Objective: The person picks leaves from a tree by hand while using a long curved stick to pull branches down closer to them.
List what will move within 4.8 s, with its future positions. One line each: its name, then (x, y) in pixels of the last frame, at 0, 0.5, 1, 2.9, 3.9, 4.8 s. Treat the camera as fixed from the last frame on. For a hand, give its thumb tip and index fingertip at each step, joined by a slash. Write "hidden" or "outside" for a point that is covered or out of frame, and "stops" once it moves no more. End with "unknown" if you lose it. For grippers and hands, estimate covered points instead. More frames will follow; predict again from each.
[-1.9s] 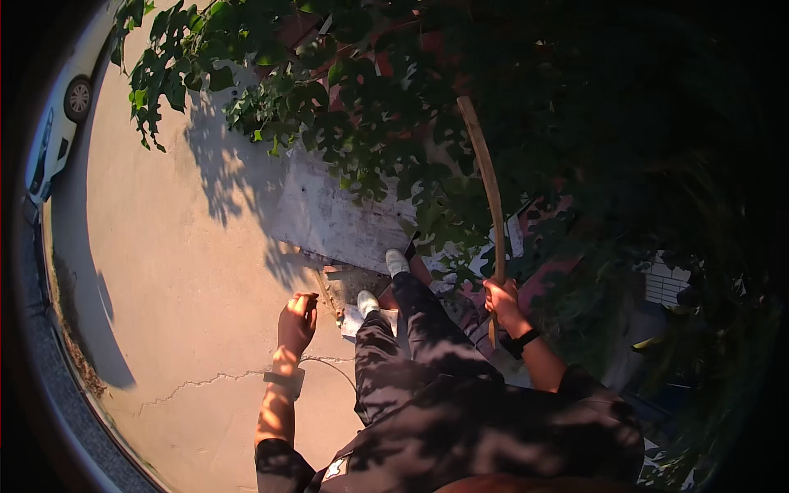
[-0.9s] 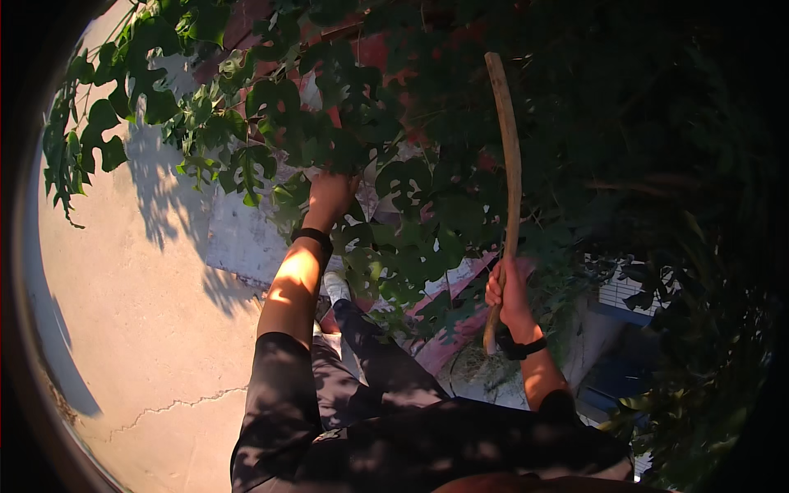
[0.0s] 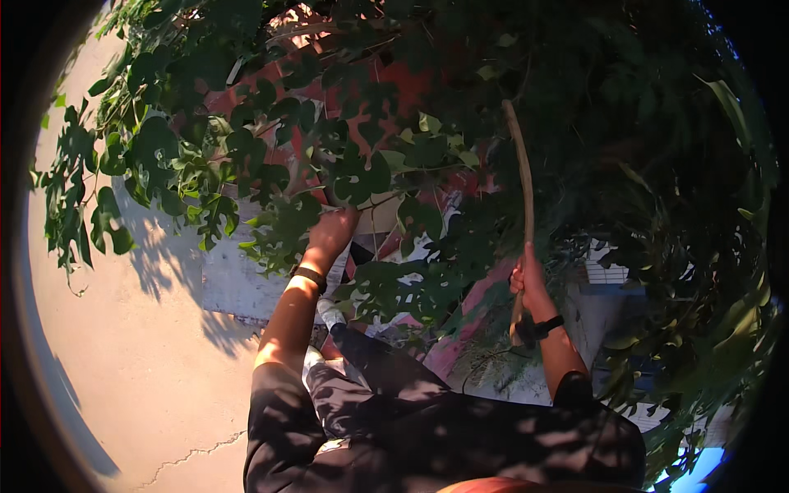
sickle with long curved wooden handle: (529, 210) (537, 261) (609, 105) (430, 374) (412, 266) (418, 208)
small leafy branch: (376, 203) (377, 247) (363, 237) (234, 344) (165, 329) (165, 329)
left hand: (353, 215)/(348, 216) (357, 265)/(357, 256) (346, 266)/(337, 264) (213, 390)/(207, 390) (198, 368)/(190, 361) (276, 204)/(268, 186)
right hand: (527, 243)/(520, 267) (526, 308)/(513, 329) (611, 136)/(579, 161) (414, 436)/(415, 447) (410, 358)/(417, 364) (409, 301)/(416, 309)

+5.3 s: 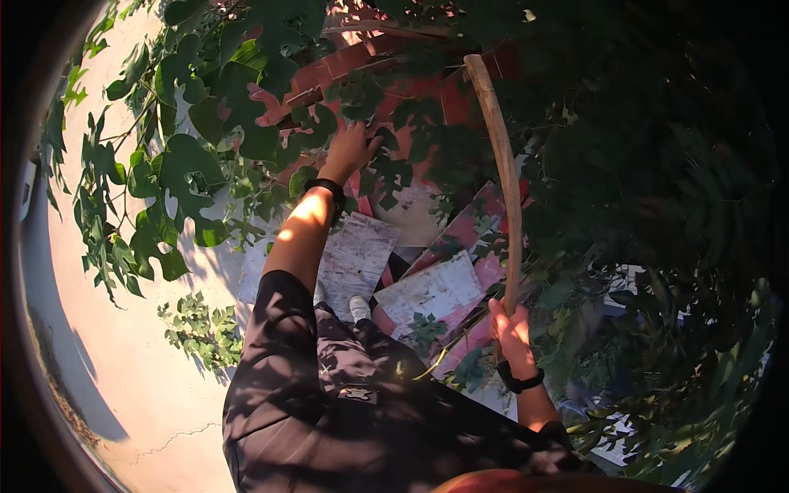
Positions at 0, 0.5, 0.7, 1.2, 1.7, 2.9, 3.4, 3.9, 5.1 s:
sickle with long curved wooden handle: (512, 195) (556, 77) (540, 96) (461, 90) (562, 178) (539, 184) (508, 239) (502, 233) (575, 88)
thin branch with lobed leaves: (376, 133) (380, 116) (381, 117) (391, 140) (395, 126) (392, 127) (393, 159) (418, 177) (342, 138)
left hand: (379, 137)/(368, 125) (364, 131)/(354, 137) (359, 129)/(350, 136) (362, 142)/(351, 148) (367, 138)/(355, 142) (360, 136)/(349, 138) (378, 155)/(373, 148) (400, 148)/(400, 136) (317, 101)/(303, 83)
right hand: (493, 303)/(497, 316) (557, 133)/(547, 165) (551, 160)/(539, 191) (495, 194)/(489, 219) (552, 254)/(538, 279) (527, 223)/(511, 249) (485, 267)/(463, 285) (485, 248)/(466, 261) (522, 158)/(525, 169)

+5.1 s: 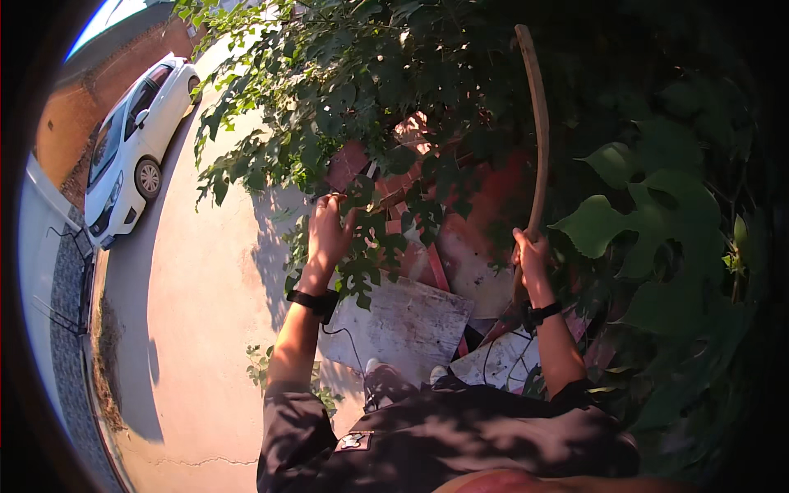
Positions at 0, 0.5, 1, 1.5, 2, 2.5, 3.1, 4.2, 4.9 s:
sickle with long curved wooden handle: (542, 154) (548, 155) (550, 181) (674, 125) (478, 162) hidden (467, 187) (467, 207) (471, 273)
branch with broad green leaves: hidden outside (262, 89) (256, 140) (268, 157) (280, 171) (274, 171) (295, 213) (325, 233)
left hand: (351, 211)/(341, 199) (403, 40)/(407, 12) (307, 115)/(300, 104) (305, 144)/(302, 141) (318, 141)/(318, 144) (331, 147)/(324, 151) (328, 166)/(326, 178) (348, 199)/(347, 190) (354, 201)/(349, 201)
right hand: (509, 227)/(514, 236) (511, 234)/(516, 245) (510, 247)/(513, 264) (560, 120)/(564, 144) (445, 212)/(456, 224) outside/(632, 26) (430, 251)/(440, 266) (436, 275)/(442, 288) (467, 309)/(470, 316)

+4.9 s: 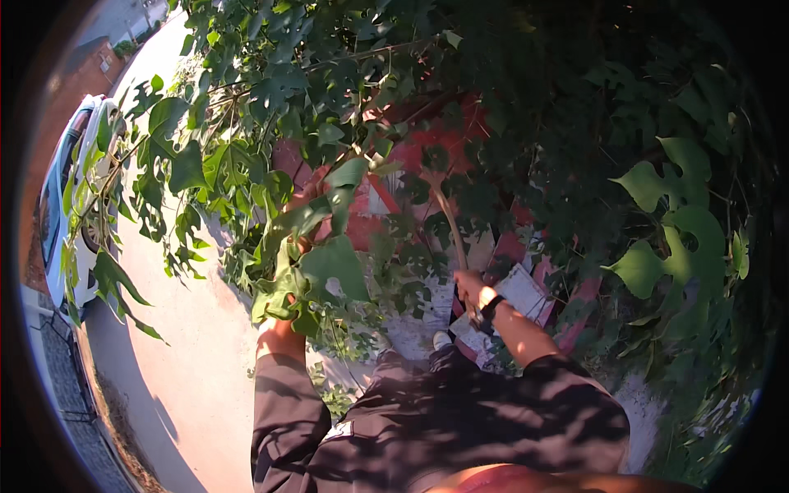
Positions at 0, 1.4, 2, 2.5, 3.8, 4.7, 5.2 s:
sickle with long curved wooden handle: (454, 232) (460, 172) (504, 165) (486, 180) (474, 139) (611, 39) (445, 137)
branch with broad green leaves: (302, 234) (340, 343) hidden hidden hidden hidden hidden
long leafy branch: hidden (169, 96) (169, 96) outside (267, 127) (264, 135) (276, 145)
left hand: (323, 193)/(317, 196) (261, 289)/(254, 290) (275, 28)/(254, 9) outside (249, 134)/(251, 126) (253, 142)/(249, 150) (261, 147)/(258, 160)
right hand: (460, 266)/(465, 273) (469, 267)/(476, 274) (468, 258)/(472, 265) (456, 279)/(459, 286) (452, 229)/(456, 237) (540, 36)/(547, 59) (421, 204)/(432, 216)

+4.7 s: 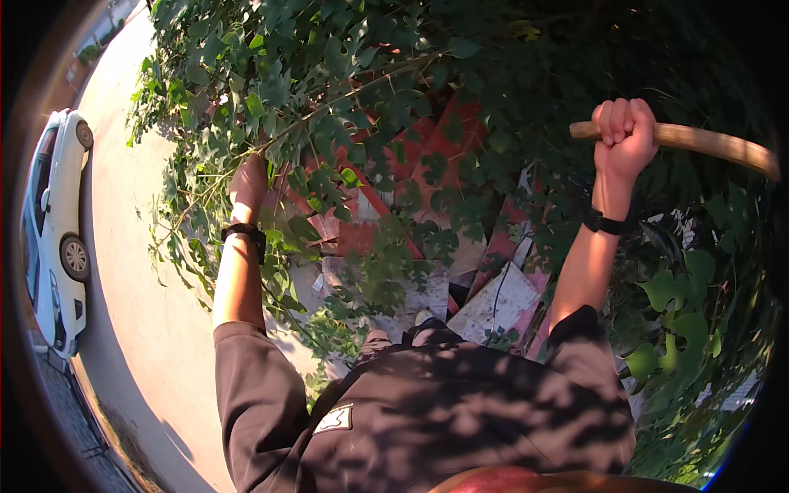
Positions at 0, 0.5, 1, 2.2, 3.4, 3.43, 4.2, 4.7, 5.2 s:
sickle with long curved wooden handle: (684, 137) (478, 161) (687, 130) (740, 132) (589, 118) (504, 129) (700, 157) (477, 157) (669, 133)
long leafy branch: (271, 142) (285, 153) (292, 154) (334, 166) (349, 176) (349, 179) (350, 181) (357, 183) (357, 189)
left hand: (262, 156)/(257, 163) (273, 163)/(269, 174) (280, 172)/(272, 178) (326, 177)/(321, 185) (339, 187)/(337, 197) (341, 189)/(339, 198) (342, 189)/(338, 198) (351, 193)/(347, 202) (349, 197)/(347, 205)
right hand: (617, 106)/(618, 133) (450, 229)/(460, 242) (607, 115)/(614, 143) (683, 85)/(685, 117) (517, 186)/(520, 204) (486, 222)/(487, 232) (605, 133)/(614, 173) (451, 242)/(467, 255) (557, 163)/(573, 196)

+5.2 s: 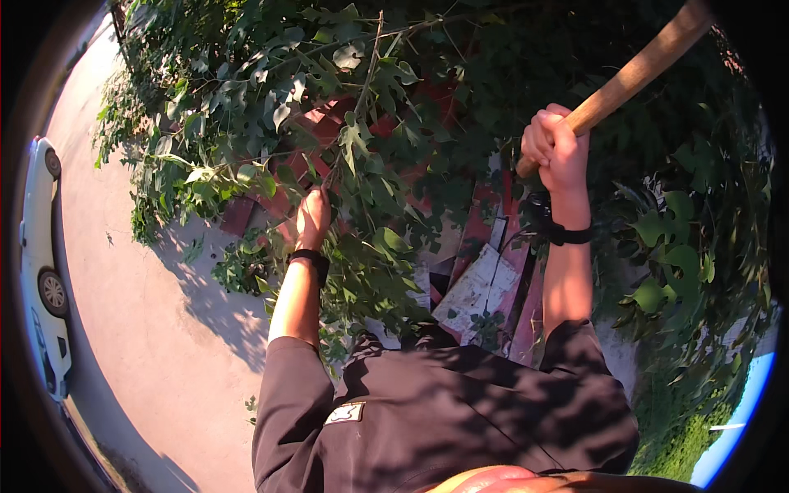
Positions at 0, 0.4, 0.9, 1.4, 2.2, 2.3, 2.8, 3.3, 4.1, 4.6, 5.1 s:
sickle with long curved wooden handle: (629, 80) (449, 222) (365, 198) (392, 133) (461, 150) (452, 150) (410, 172) (387, 156) (410, 124) (464, 5) (431, 134)
long leafy branch: (330, 179) (287, 227) (213, 385) (261, 416) hidden hidden hidden hidden hidden hidden hidden
long leafy branch: hidden hidden hidden (223, 15) outside outside outside (282, 44) (325, 101) (320, 113) (336, 119)
left hand: (324, 186)/(322, 196) (274, 248)/(275, 255) (202, 400)/(204, 398) (244, 403)/(244, 405) outside outside outside (268, 51)/(265, 41) (310, 116)/(304, 112) (311, 125)/(304, 120) (326, 133)/(318, 129)
right hand: (530, 118)/(548, 146) (439, 283)/(444, 293) (404, 266)/(412, 272) (404, 235)/(409, 243) (458, 243)/(464, 250) (460, 241)/(464, 250) (447, 254)/(450, 259) (382, 255)/(389, 268) (378, 210)/(377, 217) (410, 58)/(416, 76) (411, 219)/(414, 234)

